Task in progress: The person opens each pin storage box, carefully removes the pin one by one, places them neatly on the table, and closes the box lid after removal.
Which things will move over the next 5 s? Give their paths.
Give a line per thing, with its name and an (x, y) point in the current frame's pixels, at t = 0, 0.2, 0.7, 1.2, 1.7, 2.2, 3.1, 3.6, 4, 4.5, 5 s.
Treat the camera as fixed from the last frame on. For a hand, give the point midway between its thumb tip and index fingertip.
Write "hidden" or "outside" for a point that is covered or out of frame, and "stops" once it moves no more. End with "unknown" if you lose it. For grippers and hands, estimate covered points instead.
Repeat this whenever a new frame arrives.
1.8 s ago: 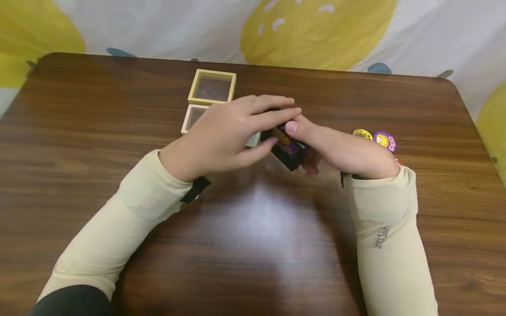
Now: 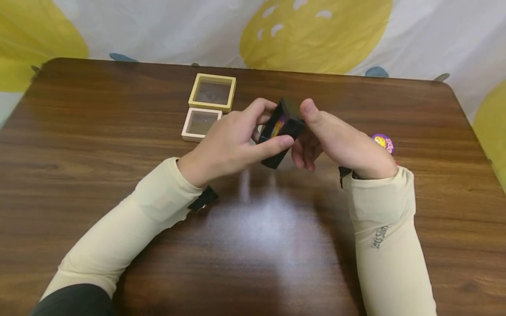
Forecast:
purple pin with yellow cartoon face: (277, 128) hidden hidden hidden (287, 131) (284, 131) (283, 138) (283, 142) stops
left hand: (278, 130) (279, 133) (274, 130) (277, 131) (285, 136) (282, 133) (282, 133) (289, 140) stops
right hand: (291, 133) (291, 134) (288, 135) (289, 134) (291, 116) (289, 125) (285, 140) (290, 138) stops

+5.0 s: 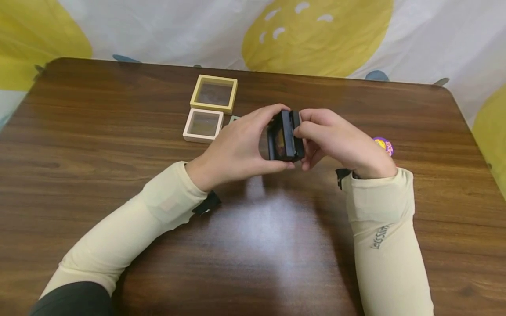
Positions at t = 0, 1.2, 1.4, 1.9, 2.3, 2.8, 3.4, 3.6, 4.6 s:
purple pin with yellow cartoon face: (280, 142) (283, 139) (283, 139) (285, 139) (291, 142) (292, 143) (291, 138) stops
left hand: (286, 141) (280, 134) (279, 134) (279, 134) (279, 130) (279, 129) (277, 124) stops
right hand: (288, 137) (289, 135) (288, 135) (291, 137) (295, 142) (295, 143) (290, 118) (282, 127) (278, 138)

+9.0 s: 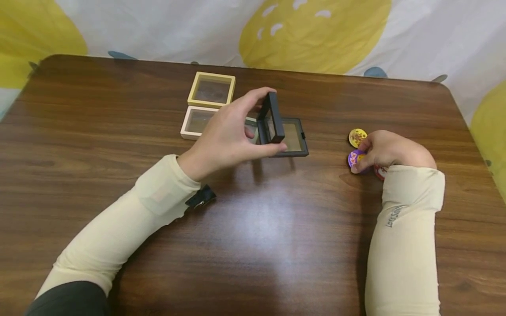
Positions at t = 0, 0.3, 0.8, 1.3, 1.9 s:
right hand: (345, 162) (346, 164) (333, 143) (299, 143) (301, 149)

